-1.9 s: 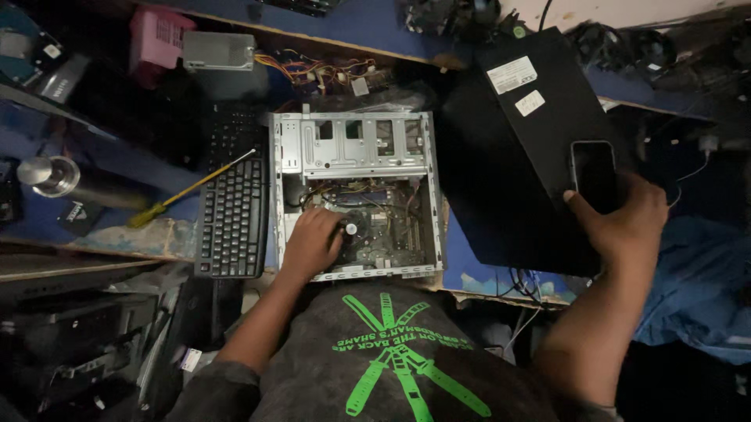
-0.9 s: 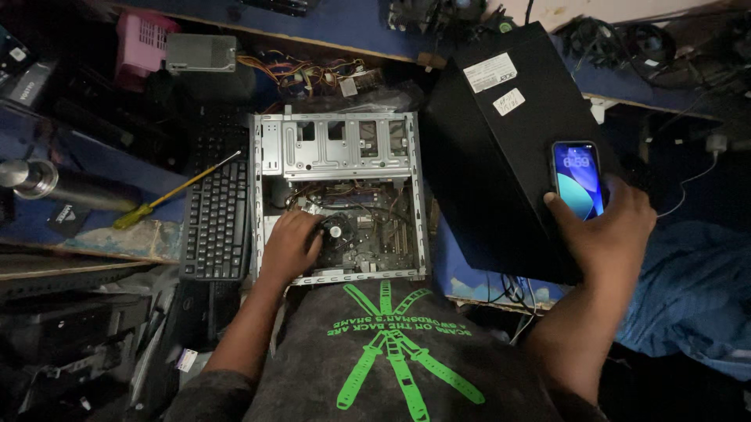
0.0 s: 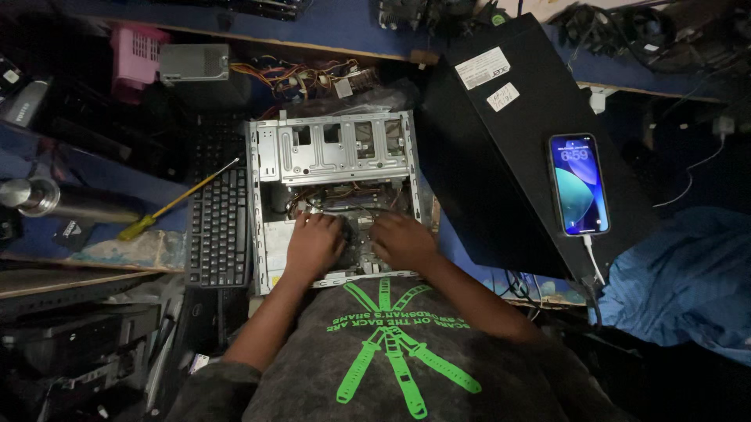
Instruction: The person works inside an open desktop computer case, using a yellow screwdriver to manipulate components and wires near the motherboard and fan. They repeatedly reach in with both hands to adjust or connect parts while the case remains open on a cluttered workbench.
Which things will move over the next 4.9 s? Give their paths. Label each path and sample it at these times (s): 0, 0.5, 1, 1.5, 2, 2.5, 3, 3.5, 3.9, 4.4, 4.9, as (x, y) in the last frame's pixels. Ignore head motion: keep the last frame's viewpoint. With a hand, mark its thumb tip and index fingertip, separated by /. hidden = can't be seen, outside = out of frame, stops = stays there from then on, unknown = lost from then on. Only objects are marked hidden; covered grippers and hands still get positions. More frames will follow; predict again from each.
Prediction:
right hand: (375, 248)/(375, 236) (374, 250)/(374, 236) (374, 241)/(370, 224) (374, 242)/(376, 225) (376, 238)/(378, 223) (376, 240)/(380, 226) (374, 235)/(380, 229) (372, 234)/(377, 227) (368, 236)/(376, 227) (367, 236)/(374, 226) (365, 235)/(369, 215)

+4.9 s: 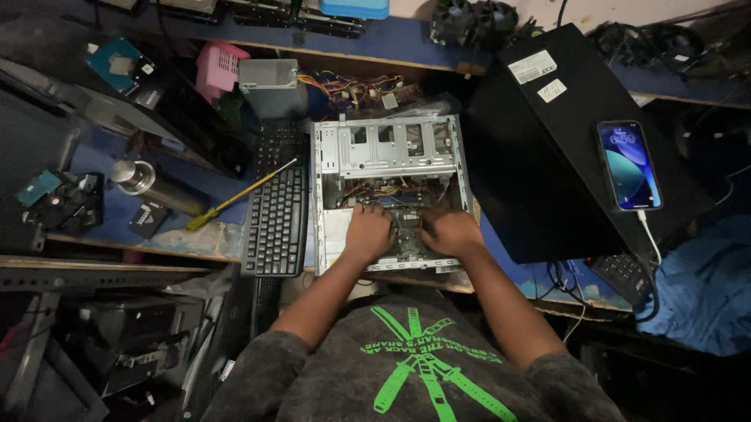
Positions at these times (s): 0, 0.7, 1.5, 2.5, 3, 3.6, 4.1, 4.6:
left hand: (393, 231)/(388, 218) (394, 233)/(387, 220) (393, 244)/(385, 213) (384, 239)/(382, 229) (390, 236)/(395, 234) (381, 230)/(382, 223) stops
right hand: (420, 234)/(424, 216) (424, 235)/(425, 214) (423, 234)/(426, 216) (423, 235)/(427, 216) (421, 233)/(425, 215) (421, 231)/(423, 214) (421, 235)/(429, 225) (429, 241)/(435, 236)

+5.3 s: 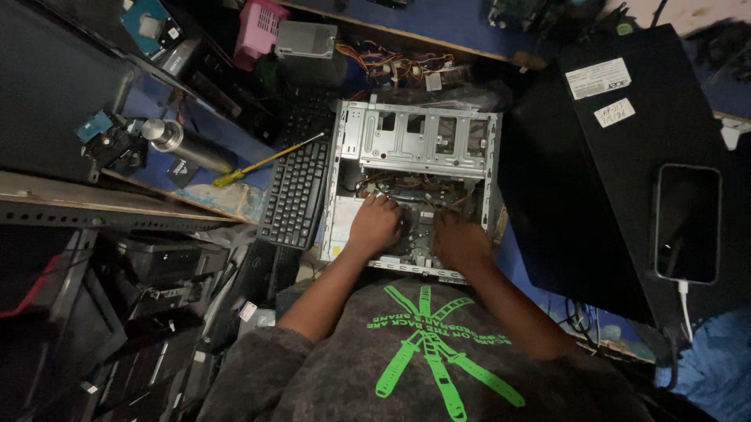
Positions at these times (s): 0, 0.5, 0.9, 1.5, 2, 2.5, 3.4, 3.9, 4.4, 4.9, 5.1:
left hand: (397, 229)/(396, 216) (393, 223)/(400, 219) (394, 218)/(400, 203) (387, 211)/(394, 193) stops
right hand: (438, 237)/(438, 217) (435, 244)/(441, 234) (425, 242)/(428, 229) (405, 243)/(414, 231) (406, 240)/(403, 215) (404, 240)/(411, 229) (407, 245)/(404, 219) (405, 244)/(415, 240) (406, 246)/(403, 221) (407, 243)/(405, 218) (403, 241)/(410, 229)

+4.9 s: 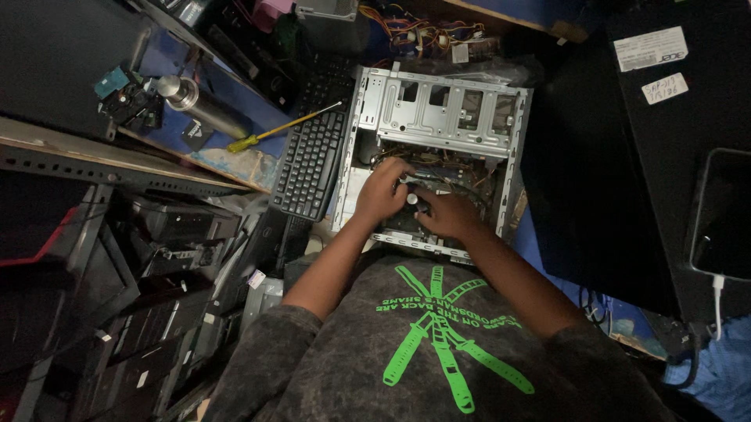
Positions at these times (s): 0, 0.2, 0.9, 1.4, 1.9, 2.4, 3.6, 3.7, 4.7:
left hand: (400, 185)/(409, 170) (402, 185)/(410, 170) (407, 198)/(406, 187) (409, 202)/(407, 193) (410, 198)/(412, 190) stops
right hand: (418, 219)/(417, 194) (414, 217)/(422, 206) (424, 205)/(431, 198) (436, 222)/(441, 213) (433, 211)/(447, 194) (442, 188)/(445, 187) (450, 165)/(447, 170) stops

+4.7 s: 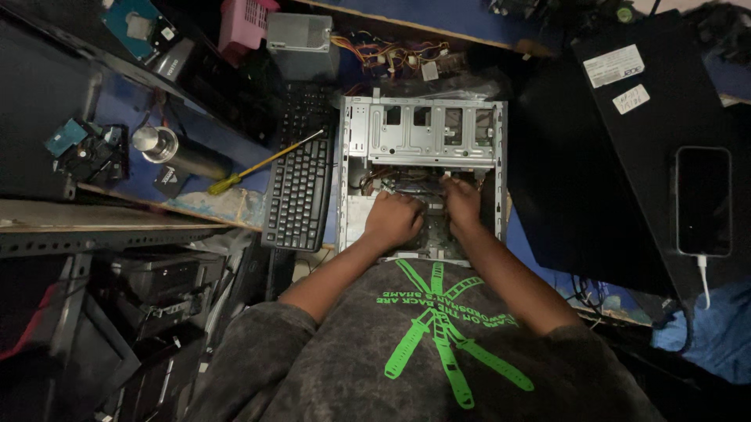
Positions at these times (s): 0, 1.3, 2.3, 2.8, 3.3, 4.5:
left hand: (420, 218)/(419, 210) (405, 212)/(405, 208) (420, 218)/(416, 193) (409, 204)/(411, 184) (408, 205)/(412, 186) (419, 217)/(414, 207)
right hand: (445, 179)/(442, 186) (441, 231)/(436, 214) (438, 234)/(429, 226) (435, 237)/(417, 202) (442, 215)/(435, 206) (451, 223)/(456, 202)

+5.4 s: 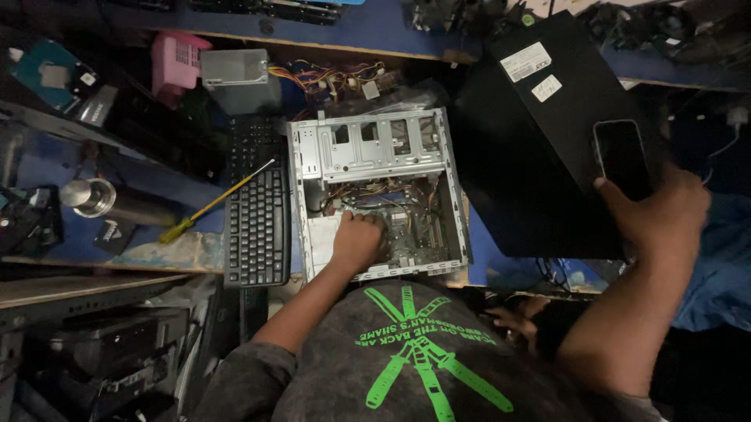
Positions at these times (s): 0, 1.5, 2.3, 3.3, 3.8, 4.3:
left hand: (382, 238)/(375, 230) (384, 238)/(376, 232) (380, 238)/(378, 230) (357, 205)/(355, 194) (357, 207)/(354, 195) (361, 207)/(360, 201)
right hand: (600, 187)/(650, 169) (599, 184)/(650, 168) (425, 226)/(428, 210) (391, 239)/(384, 221) (394, 211)/(402, 226) (404, 233)/(405, 229)

